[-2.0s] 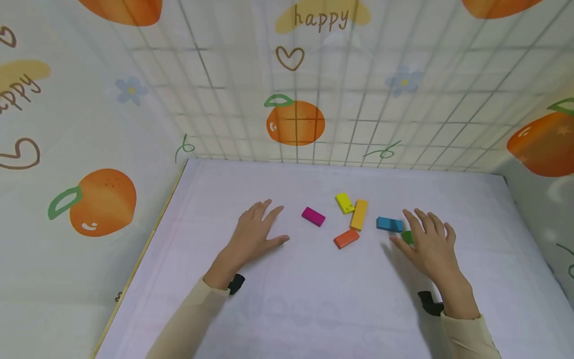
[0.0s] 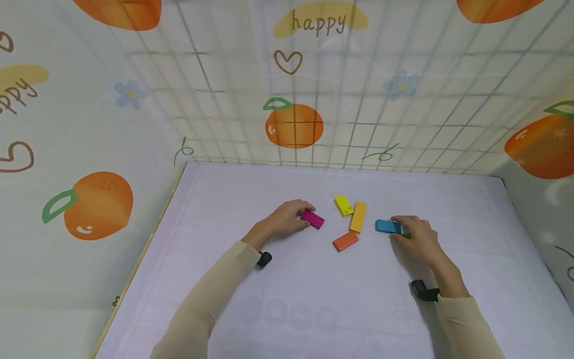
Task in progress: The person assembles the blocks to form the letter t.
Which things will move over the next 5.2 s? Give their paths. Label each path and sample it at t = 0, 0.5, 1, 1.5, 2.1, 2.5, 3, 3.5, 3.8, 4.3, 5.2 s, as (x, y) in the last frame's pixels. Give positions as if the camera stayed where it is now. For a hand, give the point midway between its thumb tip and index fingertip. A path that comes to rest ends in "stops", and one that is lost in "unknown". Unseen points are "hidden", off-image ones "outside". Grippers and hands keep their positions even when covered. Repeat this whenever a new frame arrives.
magenta block: (313, 219) (312, 220) (313, 220) (311, 219) (303, 222) (296, 224) (288, 226) (283, 227) stops
blue block: (388, 226) (389, 226) (389, 227) (388, 227) (377, 227) (368, 227) (360, 227) (353, 227) (350, 227) (347, 226) (334, 226)
left hand: (311, 217) (310, 219) (310, 220) (308, 220) (299, 222) (292, 224) (285, 226) (279, 228) (277, 228) stops
right hand: (389, 226) (390, 227) (390, 227) (390, 228) (379, 229) (370, 229) (363, 229) (356, 229) (352, 229) (349, 229) (336, 229)

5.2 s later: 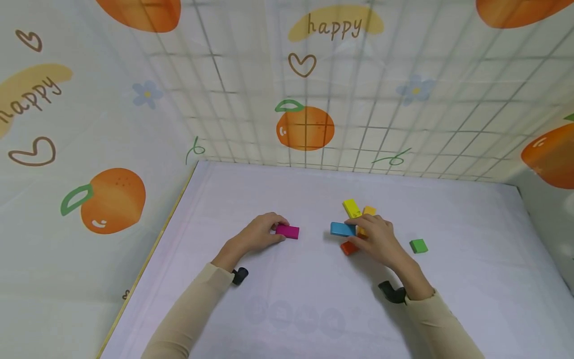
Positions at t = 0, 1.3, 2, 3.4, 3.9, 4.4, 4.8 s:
blue block: (343, 229) (320, 232) (312, 232) stops
right hand: (345, 232) (322, 233) (313, 235) (310, 236) (310, 236) (315, 234) (322, 233)

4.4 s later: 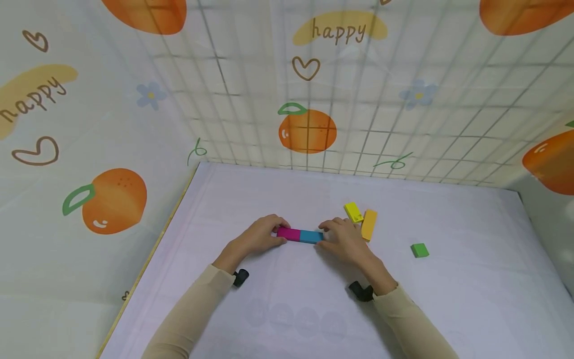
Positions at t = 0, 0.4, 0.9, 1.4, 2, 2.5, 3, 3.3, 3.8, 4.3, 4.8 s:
right hand: (316, 237) (324, 236) (331, 238) (340, 243) (349, 245) (357, 247) (359, 250) (357, 251) stops

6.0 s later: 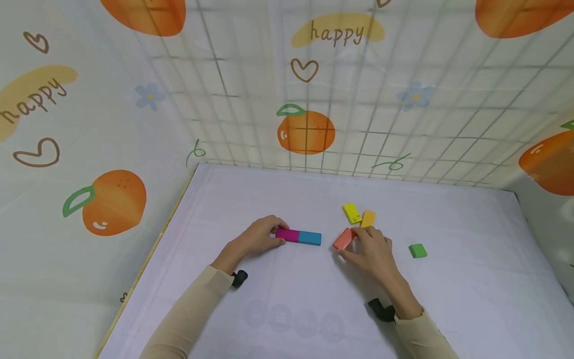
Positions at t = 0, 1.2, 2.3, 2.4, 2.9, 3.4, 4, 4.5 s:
red-orange block: (343, 239) (332, 228) (314, 218) (312, 217) (305, 217) (303, 218) stops
right hand: (343, 242) (331, 230) (313, 218) (311, 218) (304, 217) unknown

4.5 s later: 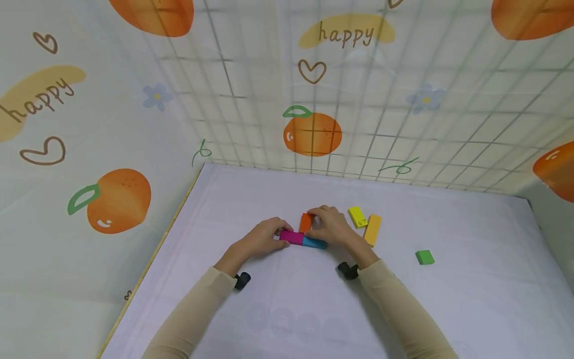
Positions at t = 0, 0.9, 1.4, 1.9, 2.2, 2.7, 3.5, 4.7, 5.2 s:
right hand: (304, 223) (309, 219) (321, 221) (335, 224) (346, 223) (365, 220) (371, 222) (370, 230) (371, 229)

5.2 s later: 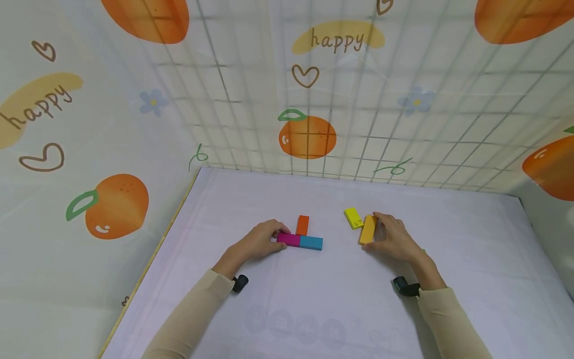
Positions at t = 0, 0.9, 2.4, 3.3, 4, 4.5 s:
long yellow-orange block: (368, 229) (368, 232) (345, 245) (324, 251) (308, 255) (302, 257)
right hand: (366, 229) (367, 232) (342, 245) (321, 251) (307, 255) (301, 257)

